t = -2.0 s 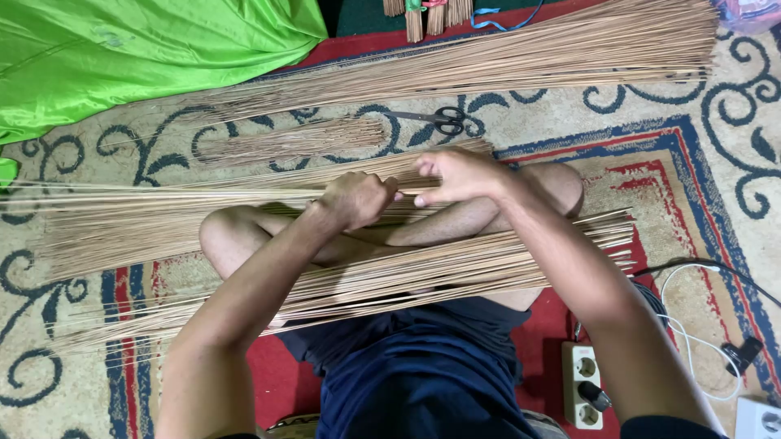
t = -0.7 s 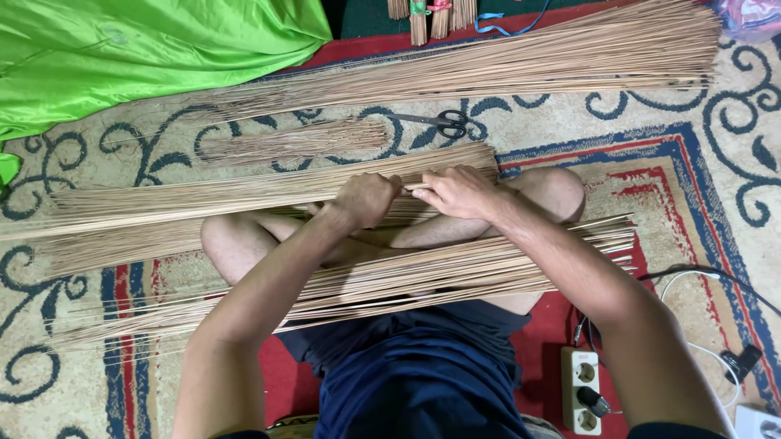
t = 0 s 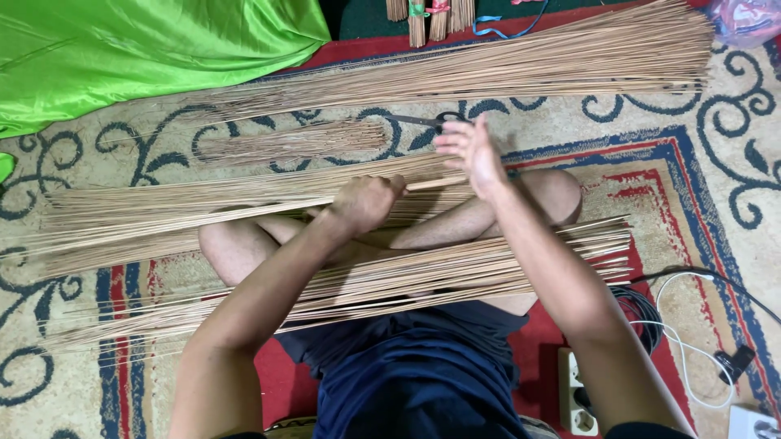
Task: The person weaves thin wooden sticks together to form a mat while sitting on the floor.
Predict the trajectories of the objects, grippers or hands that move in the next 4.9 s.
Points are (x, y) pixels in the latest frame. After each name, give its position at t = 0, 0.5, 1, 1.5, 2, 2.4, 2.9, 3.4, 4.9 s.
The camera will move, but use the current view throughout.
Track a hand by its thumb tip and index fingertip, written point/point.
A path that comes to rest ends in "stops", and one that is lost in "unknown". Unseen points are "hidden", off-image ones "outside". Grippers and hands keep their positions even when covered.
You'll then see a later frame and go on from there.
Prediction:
small bunch of long thin wooden sticks: (244, 212) (237, 206) (215, 214) (220, 214) (222, 214) (219, 212) (220, 212) (217, 210) (226, 250)
left hand: (387, 199)/(390, 203) (377, 196)/(373, 199) (328, 202)/(332, 202) (336, 200)/(338, 196) (335, 201)/(337, 199) (335, 201)/(338, 199) (334, 201)/(337, 199) (326, 190)/(330, 187) (366, 171)/(365, 169)
right hand: (483, 113)/(441, 125) (468, 119)/(436, 135) (456, 170)/(454, 168) (454, 180)/(450, 175) (453, 179)/(451, 181) (451, 181)/(451, 176) (448, 173)/(444, 169) (453, 179)/(449, 177) (447, 163)/(447, 150)

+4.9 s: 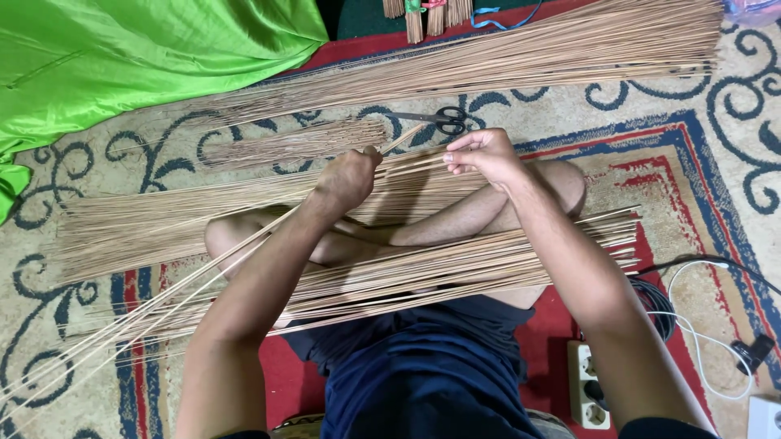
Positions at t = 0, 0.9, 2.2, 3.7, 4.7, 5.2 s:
small bunch of long thin wooden sticks: (232, 252) (239, 248) (227, 265) (249, 221) (240, 234) (238, 221)
left hand: (367, 170)/(366, 169) (380, 175)/(381, 172) (391, 179)/(376, 194) (406, 202)/(392, 204) (410, 196)/(400, 202) (396, 195)/(392, 195)
right hand: (447, 159)/(447, 147) (440, 147)/(447, 126) (430, 155)/(440, 133) (481, 111)/(435, 121) (430, 182)/(432, 179) (429, 185)/(436, 183)

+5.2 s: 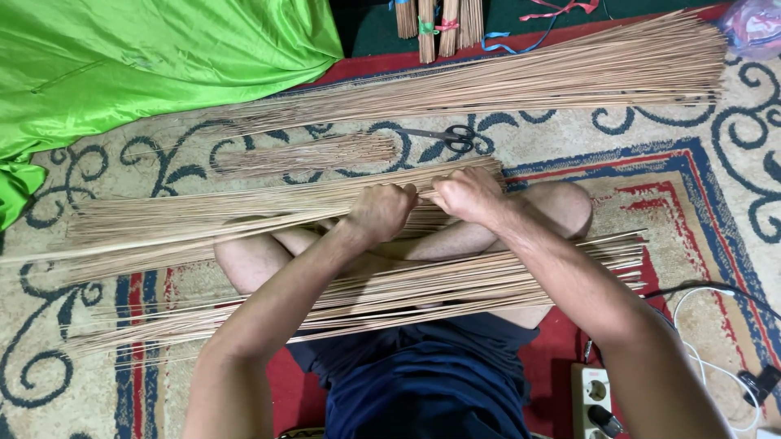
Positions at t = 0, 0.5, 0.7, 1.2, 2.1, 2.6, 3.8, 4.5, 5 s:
small bunch of long thin wooden sticks: (250, 227) (249, 232) (254, 217) (244, 221) (230, 231) (230, 229) (234, 229) (249, 212) (252, 258)
left hand: (407, 207)/(403, 207) (384, 208)/(382, 206) (403, 214)/(398, 209) (363, 203)/(359, 205) (345, 217)/(344, 216) (345, 216)/(344, 215) (345, 198)/(344, 193) (370, 161)/(367, 162) (390, 191)/(388, 192)
right hand: (439, 198)/(445, 197) (510, 112)/(465, 128) (497, 126)/(440, 140) (468, 136)/(455, 145) (460, 186)/(460, 178) (460, 189)/(463, 186) (461, 184)/(458, 183) (467, 168)/(463, 165) (440, 183)/(437, 184)

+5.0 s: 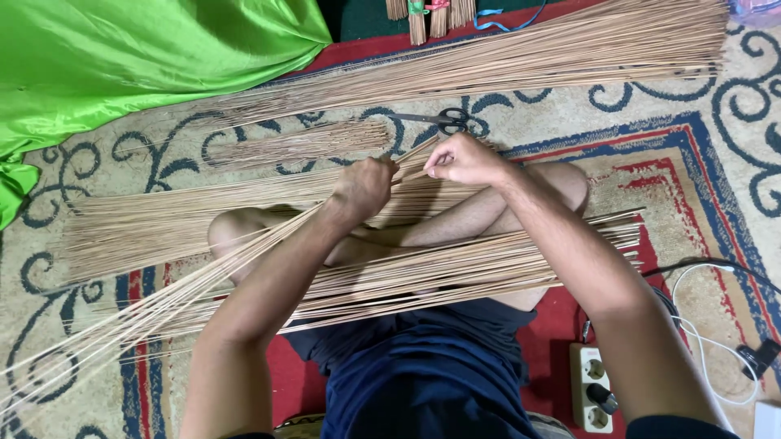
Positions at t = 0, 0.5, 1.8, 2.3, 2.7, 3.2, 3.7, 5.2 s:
small bunch of long thin wooden sticks: (244, 254) (239, 267) (315, 266) (312, 274) (270, 277) (249, 220) (250, 228) (249, 219)
left hand: (381, 180)/(380, 182) (379, 178)/(372, 183) (394, 179)/(394, 198) (401, 178)/(398, 199) (400, 182)/(387, 201) (413, 202)/(397, 205) (416, 204)/(403, 210) (405, 201)/(399, 201)
right hand: (431, 171)/(428, 172) (449, 139)/(454, 132) (428, 145)/(432, 136) (429, 147)/(433, 139) (433, 147)/(437, 137) (486, 112)/(433, 126) (490, 115)/(433, 127) (432, 190)/(436, 190)

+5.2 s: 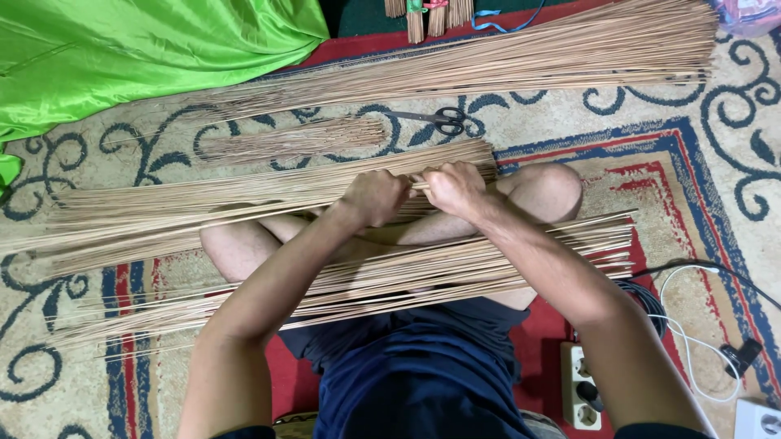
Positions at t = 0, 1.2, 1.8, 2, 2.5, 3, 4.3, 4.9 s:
small bunch of long thin wooden sticks: (244, 215) (245, 215) (246, 213) (244, 219) (243, 217) (214, 226) stops
left hand: (403, 200)/(396, 200) (394, 200)/(390, 199) (394, 199)/(386, 199) (400, 201)/(389, 203) (390, 192)/(381, 198) (318, 195)/(317, 199) (320, 193)/(321, 194) (320, 193)/(322, 195)
right hand: (429, 190)/(434, 190) (427, 195)/(435, 195) (427, 192)/(436, 193) (428, 187)/(434, 193) (466, 119)/(423, 136) (443, 199)/(443, 191) (440, 179)/(443, 182) (439, 182)/(437, 179)

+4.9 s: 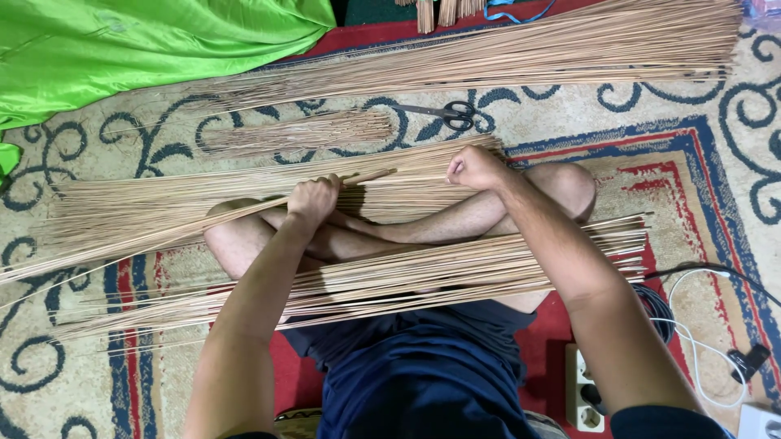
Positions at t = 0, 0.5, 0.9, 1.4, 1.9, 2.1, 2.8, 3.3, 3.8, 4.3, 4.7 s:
small bunch of long thin wooden sticks: (220, 218) (219, 218) (220, 219) (220, 218) (232, 209) (240, 241) (238, 274) (243, 276) (250, 278) (243, 248) (246, 219)
left hand: (325, 190)/(328, 192) (325, 191)/(328, 193) (326, 190)/(329, 192) (329, 182)/(326, 183) (367, 146)/(362, 146) (385, 170)/(379, 172) (377, 169)/(368, 175) (396, 167)/(384, 179) (405, 169)/(392, 187) (401, 175)/(386, 185) (419, 197)/(400, 200)
right hand: (448, 181)/(446, 178) (450, 179)/(446, 175) (453, 177)/(447, 176) (452, 174)/(446, 172) (434, 165)/(428, 163) (428, 167)/(422, 163) (467, 129)/(473, 114) (444, 132)/(455, 112) (437, 139)/(448, 115) (447, 143)/(451, 122) (499, 114)/(445, 125)

